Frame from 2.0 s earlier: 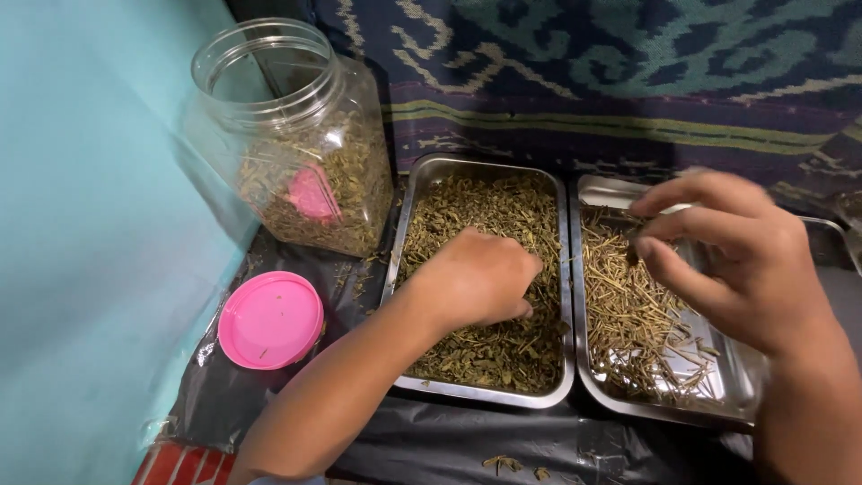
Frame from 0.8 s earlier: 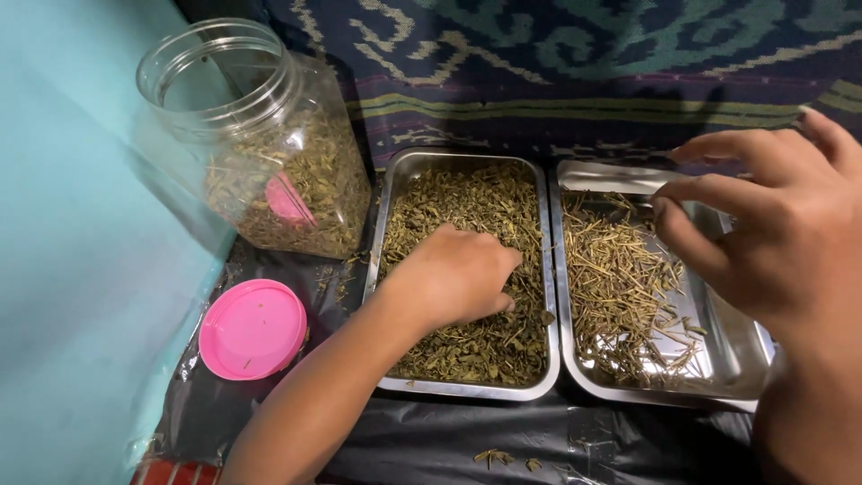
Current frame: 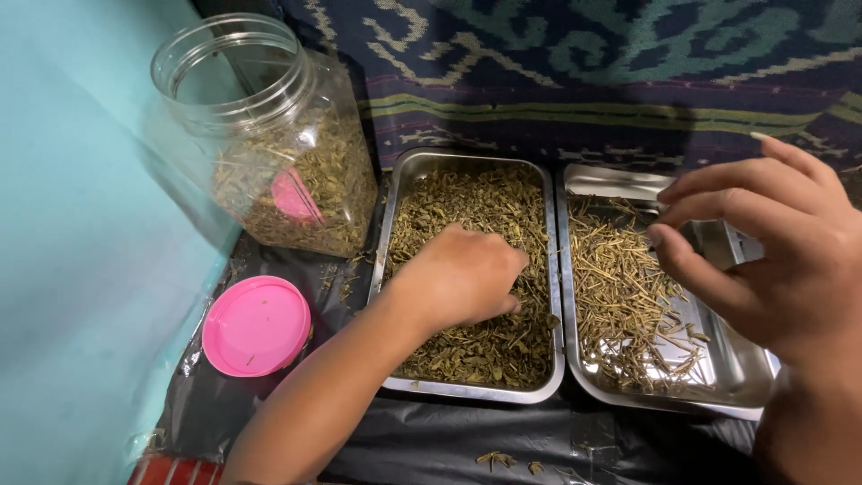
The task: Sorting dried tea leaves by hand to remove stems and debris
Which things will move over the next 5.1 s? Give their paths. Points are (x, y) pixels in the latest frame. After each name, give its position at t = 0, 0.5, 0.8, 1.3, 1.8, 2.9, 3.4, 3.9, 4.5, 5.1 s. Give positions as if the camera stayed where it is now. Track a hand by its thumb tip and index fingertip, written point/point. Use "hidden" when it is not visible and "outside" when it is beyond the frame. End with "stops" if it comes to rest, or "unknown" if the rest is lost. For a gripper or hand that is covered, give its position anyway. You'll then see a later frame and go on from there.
left hand: (518, 312)/(498, 292) (518, 315)/(500, 294) (506, 303)/(499, 303) (507, 305)/(502, 300) (498, 288)/(496, 308) (510, 309)/(506, 298) (471, 264)/(479, 303) (461, 257)/(469, 289) (466, 250)/(474, 276) (488, 272)/(489, 287)
right hand: (649, 229)/(668, 227) (627, 246)/(641, 252) (596, 268)/(600, 264) (588, 270)/(590, 272) (596, 267)/(601, 271) (585, 265)/(587, 251) (603, 251)/(608, 240) (590, 268)/(602, 250) (552, 328)/(553, 309) (540, 293)/(531, 283)

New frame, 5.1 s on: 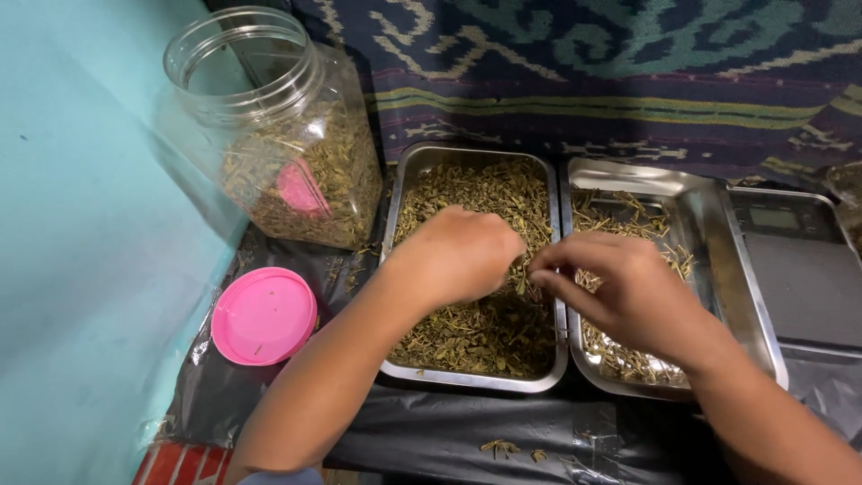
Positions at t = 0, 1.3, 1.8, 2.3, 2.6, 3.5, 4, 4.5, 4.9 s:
pinch of dried tea leaves: (523, 267) (503, 219) (291, 51) hidden hidden hidden hidden hidden hidden
left hand: (487, 262)/(488, 277) (500, 223)/(472, 240) (283, 58)/(285, 56) (250, 67)/(233, 26) (370, 98)/(334, 34) (513, 268)/(486, 232) (481, 232)/(468, 193) (479, 232)/(468, 194) (514, 264)/(491, 239)
right hand: (538, 281)/(529, 272) (535, 275)/(555, 259) (528, 301)/(543, 277) (524, 311)/(536, 284) (528, 314)/(533, 283) (534, 326)/(530, 278) (467, 344)/(455, 305) (505, 295)/(506, 252) (541, 341)/(531, 286)

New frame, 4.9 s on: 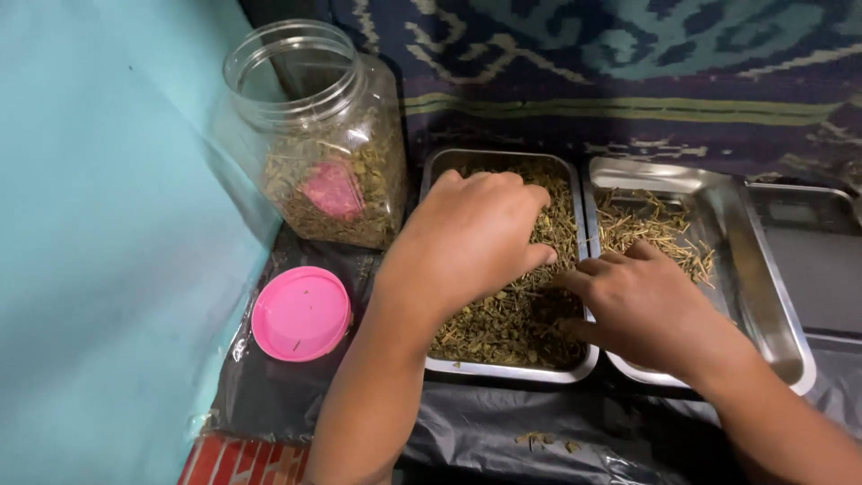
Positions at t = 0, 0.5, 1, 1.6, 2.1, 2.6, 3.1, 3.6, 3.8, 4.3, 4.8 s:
small dried tea sprig: hidden hidden (558, 253) (548, 245) (556, 243) (550, 229) (573, 237) (268, 60) hidden hidden hidden
left hand: (549, 255)/(525, 231) (555, 254)/(533, 227) (555, 258)/(534, 253) (530, 244)/(520, 252) (548, 247)/(546, 233) (547, 227)/(538, 223) (569, 237)/(563, 228) (259, 71)/(259, 76) (288, 82)/(266, 71) (464, 219)/(451, 154) (515, 240)/(515, 167)
right hand: (568, 333)/(556, 279) (539, 310)/(550, 302) (552, 265)/(548, 251) (561, 252)/(551, 241) (566, 247)/(553, 238) (552, 266)/(547, 240) (567, 259)/(567, 245) (518, 306)/(512, 270) (524, 296)/(524, 261) (533, 302)/(536, 287) (523, 315)/(516, 289)

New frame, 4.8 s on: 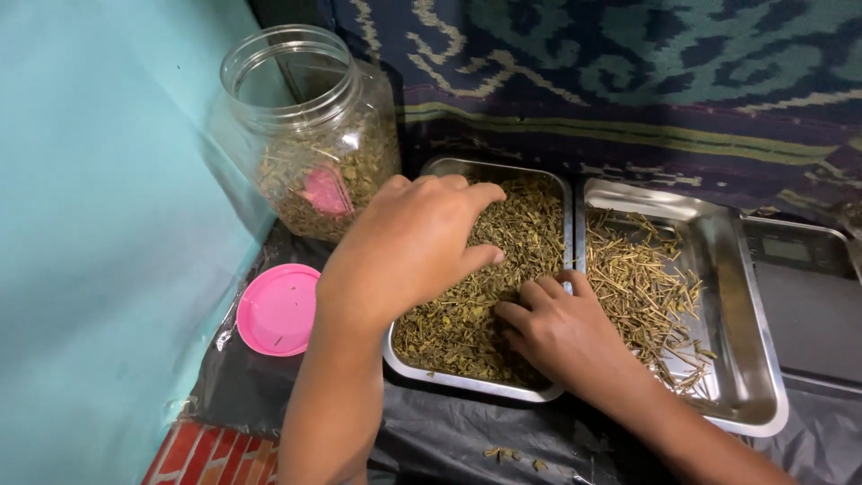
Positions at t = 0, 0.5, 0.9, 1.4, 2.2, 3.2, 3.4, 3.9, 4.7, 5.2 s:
dried tea stem with leaves: hidden (519, 297) (538, 287) (543, 286) (537, 279) hidden hidden hidden hidden hidden
left hand: (497, 261)/(504, 189) (505, 285)/(519, 235) (529, 293)/(483, 299) (510, 274)/(489, 302) (500, 263)/(478, 289) (310, 102)/(311, 107) (338, 104)/(333, 109) (560, 285)/(535, 292) (510, 262)/(500, 226) (521, 274)/(516, 247)
right hand: (506, 331)/(501, 306) (515, 316)/(503, 292) (550, 296)/(536, 273) (549, 300)/(532, 276) (558, 287)/(532, 267) (527, 349)/(519, 291) (528, 341)/(521, 288) (581, 301)/(595, 298) (661, 280)/(685, 245) (626, 322)/(628, 257)

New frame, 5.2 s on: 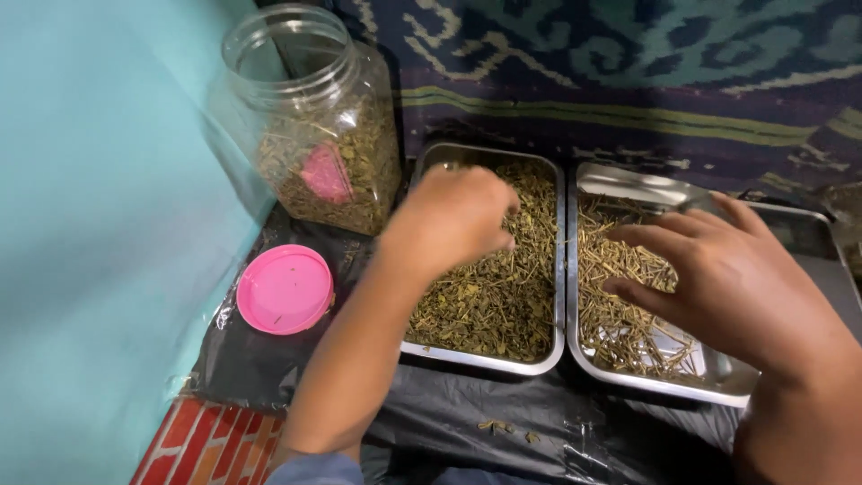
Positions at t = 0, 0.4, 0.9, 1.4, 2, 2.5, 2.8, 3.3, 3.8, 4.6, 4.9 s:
pinch of dried tea leaves: hidden hidden hidden hidden (494, 151) (305, 39) (309, 50) hidden hidden hidden hidden
left hand: (510, 248)/(506, 224) (491, 254)/(475, 254) (469, 237)/(477, 254) (464, 238)/(468, 261) (485, 154)/(494, 153) (294, 37)/(298, 31) (290, 55)/(298, 45) (320, 54)/(310, 29) (487, 228)/(498, 183) (465, 220)/(470, 182) (466, 220)/(469, 177)
right hand: (611, 293)/(612, 232) (589, 312)/(584, 248) (572, 319)/(564, 259) (562, 316)/(555, 262) (561, 318)/(554, 265) (560, 321)/(553, 266) (558, 322)/(554, 267) (557, 322)/(553, 268) (548, 318)/(546, 267) (478, 288)/(471, 266) (500, 262)/(503, 231)

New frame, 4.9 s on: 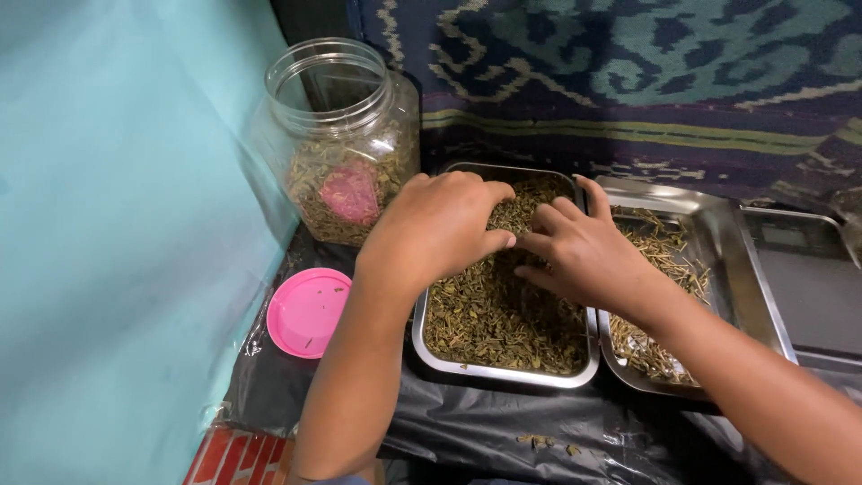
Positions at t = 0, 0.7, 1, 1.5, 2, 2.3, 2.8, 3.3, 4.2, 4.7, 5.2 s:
dried tea sprig: hidden hidden hidden hidden hidden hidden hidden (531, 268) (551, 257) (557, 256) (558, 252)
left hand: (506, 234)/(504, 192) (524, 267)/(512, 248) (514, 257)/(516, 267) (499, 232)/(502, 260) (523, 251)/(545, 231) (498, 252)/(523, 211) (506, 261)/(519, 221) (524, 272)/(518, 249) (552, 262)/(535, 251) (547, 262)/(532, 265) (546, 255)/(538, 259)
right hand: (528, 275)/(529, 244) (557, 291)/(554, 247) (547, 309)/(549, 275) (551, 287)/(559, 266) (562, 253)/(562, 241) (563, 262)/(567, 251) (533, 313)/(536, 281) (539, 278)/(541, 262) (549, 266)/(551, 249) (563, 263)/(556, 233) (556, 262)/(557, 251)

